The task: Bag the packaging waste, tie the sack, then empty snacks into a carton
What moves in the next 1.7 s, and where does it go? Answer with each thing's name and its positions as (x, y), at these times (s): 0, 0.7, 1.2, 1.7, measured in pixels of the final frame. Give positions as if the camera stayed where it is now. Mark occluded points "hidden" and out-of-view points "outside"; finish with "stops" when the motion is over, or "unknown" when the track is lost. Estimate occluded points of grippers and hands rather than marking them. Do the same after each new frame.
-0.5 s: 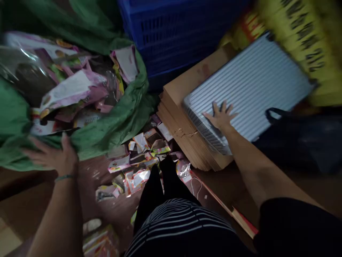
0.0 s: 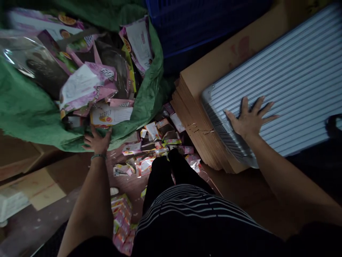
green woven sack of packaging waste: (80, 82) (66, 63) (64, 69) (62, 73)

